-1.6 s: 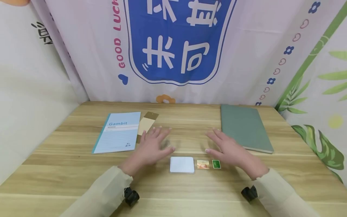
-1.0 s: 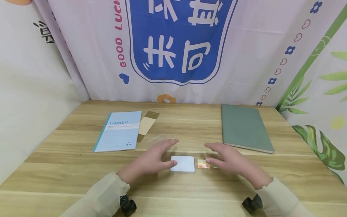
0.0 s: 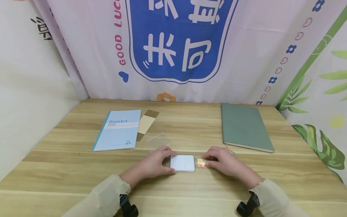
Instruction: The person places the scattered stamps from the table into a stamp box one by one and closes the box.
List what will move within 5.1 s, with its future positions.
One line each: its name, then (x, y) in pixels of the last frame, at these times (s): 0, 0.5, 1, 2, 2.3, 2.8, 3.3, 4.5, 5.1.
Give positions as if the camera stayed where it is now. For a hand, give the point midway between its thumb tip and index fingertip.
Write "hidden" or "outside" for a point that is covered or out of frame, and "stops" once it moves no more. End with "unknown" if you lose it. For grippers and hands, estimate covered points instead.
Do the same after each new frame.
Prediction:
orange and yellow stamp: (203, 163) (202, 162) (202, 161) (202, 160) (201, 159) (188, 159) (181, 161) (178, 162) (177, 162)
right hand: (199, 161) (199, 160) (199, 159) (199, 156) (198, 156) (186, 155) (178, 157) (174, 159) (175, 156)

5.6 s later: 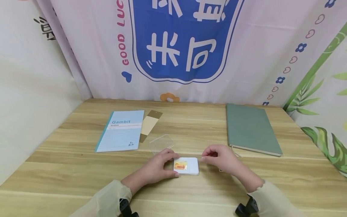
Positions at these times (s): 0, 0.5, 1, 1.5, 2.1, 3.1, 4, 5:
green stamp: (223, 167) (223, 167) (222, 167) (222, 166) (222, 166) (218, 163) (201, 163) (194, 165)
right hand: (197, 158) (216, 160) (216, 164) (217, 164) (218, 165) (214, 160) (197, 160) (190, 161)

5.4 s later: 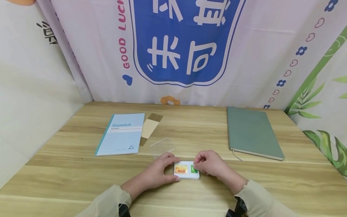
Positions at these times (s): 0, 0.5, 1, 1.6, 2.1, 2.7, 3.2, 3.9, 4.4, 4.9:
clear plastic box lid: (162, 147) (162, 147) (162, 147) (162, 147) (162, 147) (161, 148) (166, 147) (177, 148) (185, 157) (187, 168)
left hand: (176, 169) (176, 169) (174, 165) (155, 149) (148, 155) (151, 152) (154, 149) (165, 149) (170, 155) (173, 166)
right hand: (189, 165) (188, 163) (187, 154) (171, 142) (168, 142) (165, 144) (169, 143) (181, 147) (189, 157) (191, 168)

